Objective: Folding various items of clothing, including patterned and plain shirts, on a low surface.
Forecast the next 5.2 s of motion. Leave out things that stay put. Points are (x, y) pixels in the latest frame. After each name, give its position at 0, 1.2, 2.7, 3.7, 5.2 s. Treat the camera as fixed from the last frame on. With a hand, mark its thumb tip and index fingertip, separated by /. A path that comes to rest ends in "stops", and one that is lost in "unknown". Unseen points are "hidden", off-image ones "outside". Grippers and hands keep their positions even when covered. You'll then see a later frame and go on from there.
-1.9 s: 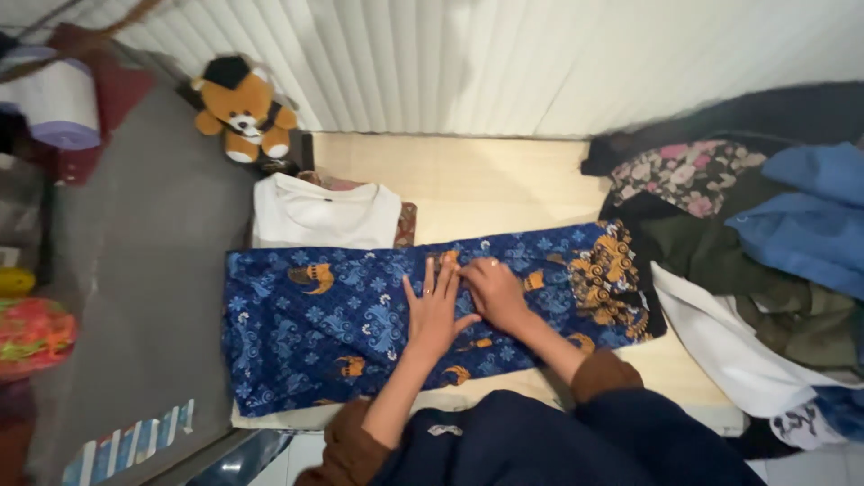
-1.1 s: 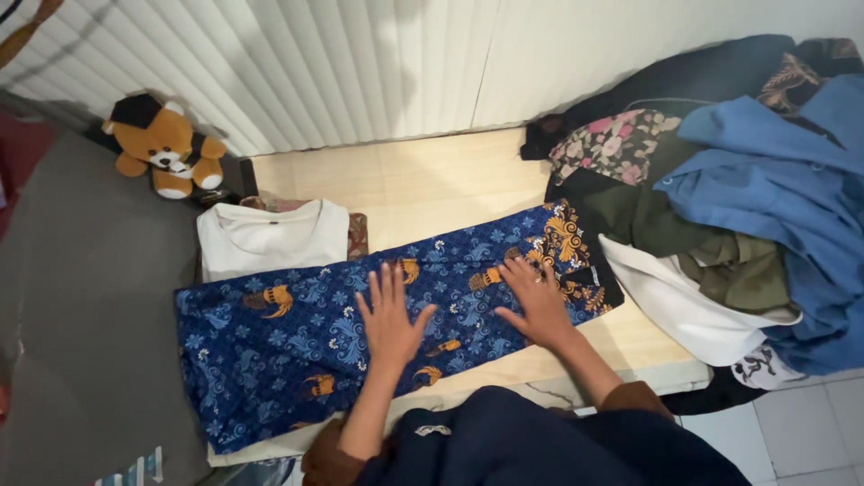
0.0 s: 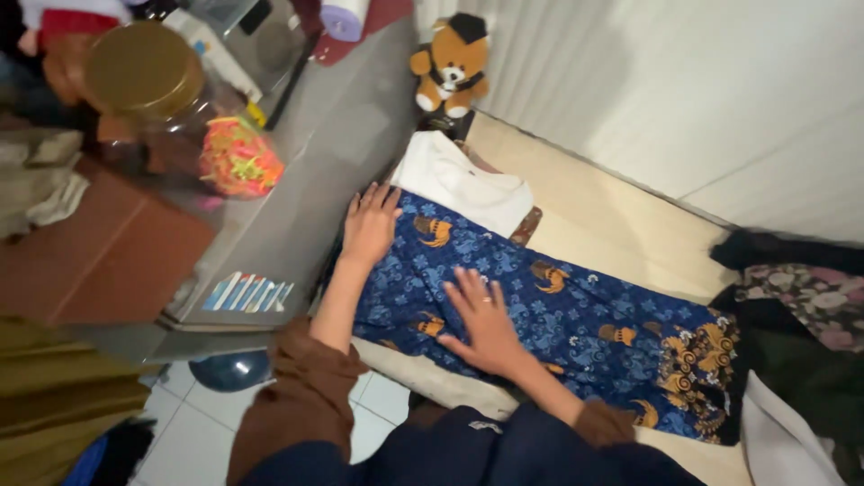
navy batik shirt with gold motifs: (533, 319) (521, 320) (506, 321) (501, 310) (465, 299)
left hand: (397, 210)/(395, 190) (350, 287)/(356, 311) (488, 288)/(464, 246) (668, 375)/(661, 341) (563, 335)/(533, 290)
right hand: (442, 336)/(454, 281) (476, 372)/(469, 364) (576, 339)/(619, 311) (654, 389)/(661, 373) (587, 316)/(594, 289)

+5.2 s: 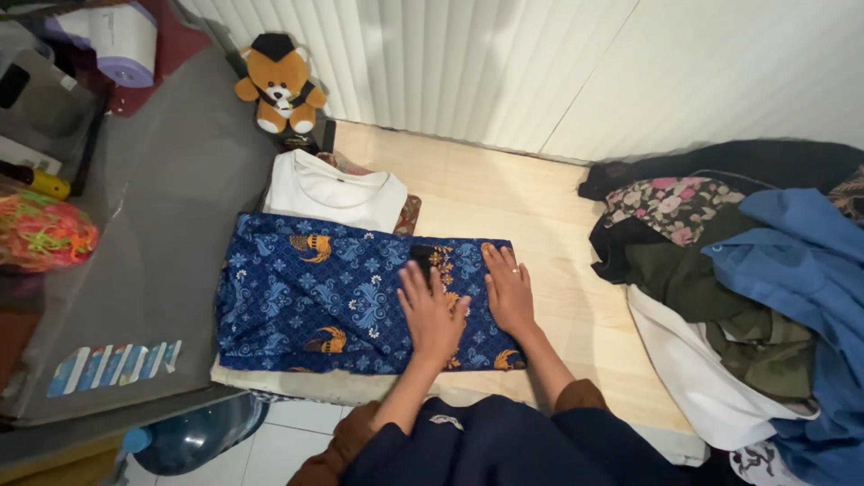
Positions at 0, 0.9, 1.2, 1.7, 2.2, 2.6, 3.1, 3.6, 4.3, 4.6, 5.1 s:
navy batik shirt with gold motifs: (371, 300) (370, 304) (372, 301) (422, 298) (538, 318) (515, 312) (497, 300) (483, 307) (474, 312) (483, 312) (485, 311)
left hand: (469, 301)/(430, 269) (482, 293)/(478, 258) (477, 294)/(446, 260) (515, 307)/(487, 260) (627, 341)/(612, 304) (579, 317)/(583, 312) (471, 302)/(478, 288) (429, 309)/(404, 277) (474, 285)/(448, 250) (441, 245)/(428, 245) (443, 246)/(433, 245)
right hand: (488, 276)/(486, 249) (485, 277)/(484, 254) (498, 274)/(515, 251) (557, 288)/(561, 269) (634, 324)/(661, 300) (521, 395)/(512, 379) (485, 357)/(483, 349) (501, 396)/(510, 384) (489, 270)/(506, 237) (514, 247)/(518, 242) (517, 229)/(528, 235)

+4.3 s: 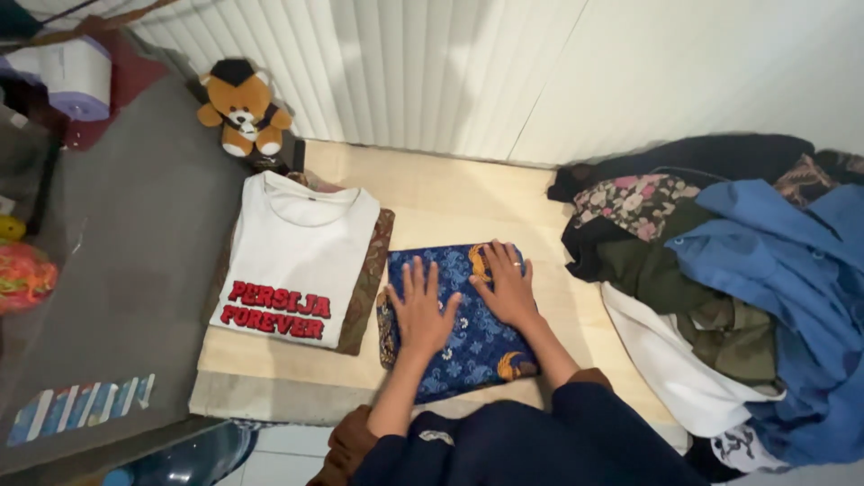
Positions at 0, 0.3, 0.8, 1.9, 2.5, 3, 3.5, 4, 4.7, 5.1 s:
navy batik shirt with gold motifs: (462, 321) (471, 320) (473, 319) (494, 291) (486, 298) stops
left hand: (460, 295)/(432, 262) (424, 257)/(411, 257) (426, 258)/(416, 257) (461, 269)/(463, 276) (426, 325)/(416, 320) (421, 329)/(410, 335) (500, 286)/(488, 291) (493, 279)/(483, 285) (482, 306)/(498, 285) (493, 321)/(496, 289)
right hand: (474, 278)/(488, 244) (497, 253)/(501, 247) (498, 234)/(510, 239) (524, 332)/(536, 302) (482, 376)/(479, 355) (494, 343)/(520, 310) (480, 359)/(498, 354) (478, 360)/(498, 355) (491, 307)/(508, 309) (507, 319)/(512, 318)

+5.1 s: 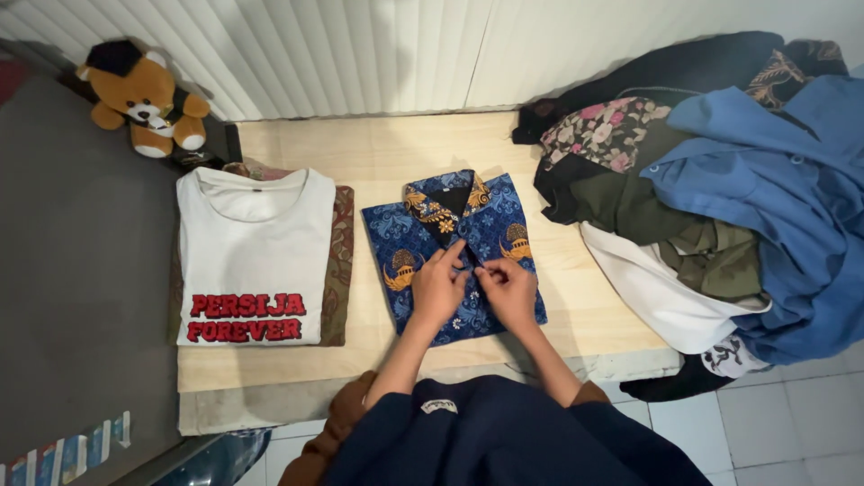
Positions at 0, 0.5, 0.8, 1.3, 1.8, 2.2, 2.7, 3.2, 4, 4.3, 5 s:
left hand: (465, 275)/(462, 242) (463, 269)/(462, 242) (464, 271)/(463, 244) (465, 270)/(460, 244) (470, 273)/(465, 271) (463, 274)/(460, 272) (457, 274)/(456, 272) (468, 238)/(457, 243) (459, 323)/(467, 307) (446, 332)/(475, 311) (476, 322)/(470, 325)
right hand: (479, 270)/(485, 268) (476, 273)/(479, 268) (477, 273)/(478, 271) (479, 274)/(475, 271) (480, 280)/(476, 271) (478, 278)/(472, 270) (473, 276)/(477, 273) (469, 316)/(472, 299) (524, 275)/(541, 272) (527, 273)/(539, 282) (492, 314)/(487, 282)

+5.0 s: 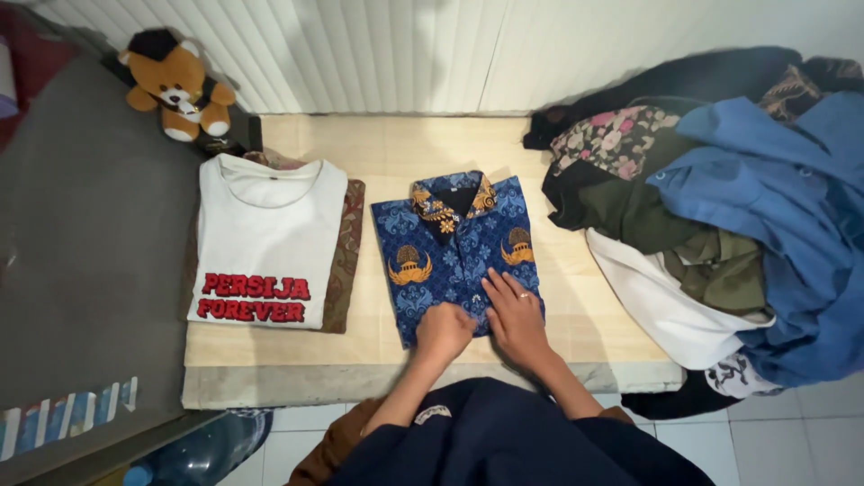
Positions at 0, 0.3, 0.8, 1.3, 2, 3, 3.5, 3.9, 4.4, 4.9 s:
navy batik shirt with gold motifs: (456, 261) (457, 257) (458, 246) (459, 251) (447, 252) (308, 241) (263, 232) (242, 233) (254, 226) (264, 204)
left hand: (472, 320)/(466, 323) (464, 238)/(463, 221) (477, 224)/(469, 205) (498, 203)/(475, 204) (432, 268)/(384, 246) (231, 248)/(201, 228) (173, 240)/(173, 245) (211, 213)/(174, 183) (255, 205)/(229, 173) (360, 260)/(321, 229)
right hand: (489, 312)/(485, 281) (468, 280)/(466, 245) (469, 245)/(478, 211) (514, 189)/(523, 198) (472, 270)/(492, 233) (405, 240)/(399, 253) (332, 237)/(334, 244) (288, 232)/(304, 192) (262, 241)/(261, 196) (347, 257)/(351, 217)

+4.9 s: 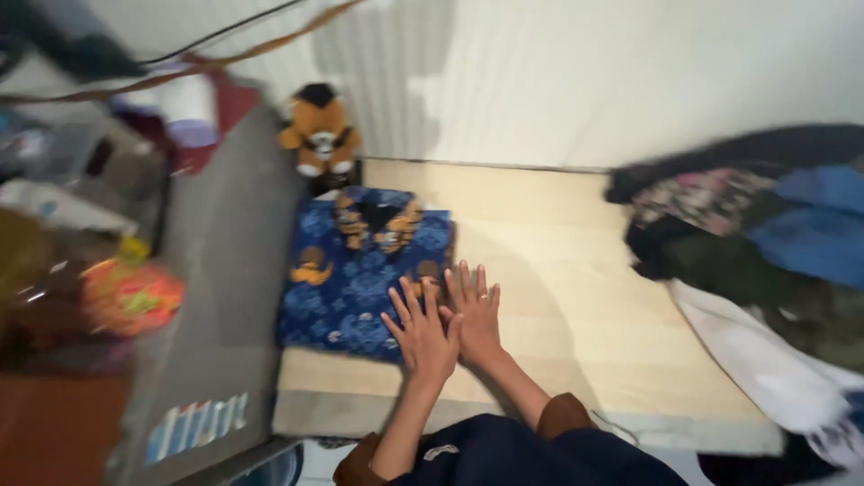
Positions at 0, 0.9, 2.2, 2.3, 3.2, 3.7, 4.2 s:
plain light blue shirt: (814, 229) (814, 229) (450, 233) (448, 242) (477, 321) (529, 282) (585, 306)
left hand: (460, 312)/(425, 281) (778, 324)/(763, 285) (148, 263)/(148, 188) (100, 302)/(85, 211) (562, 277)/(564, 275) (561, 221)/(558, 207) (750, 475)/(758, 449)
right hand: (441, 309)/(448, 271) outside (827, 214)/(817, 224) (803, 217)/(789, 218) (586, 281)/(639, 200) (709, 184)/(723, 161) (629, 274)/(617, 266)

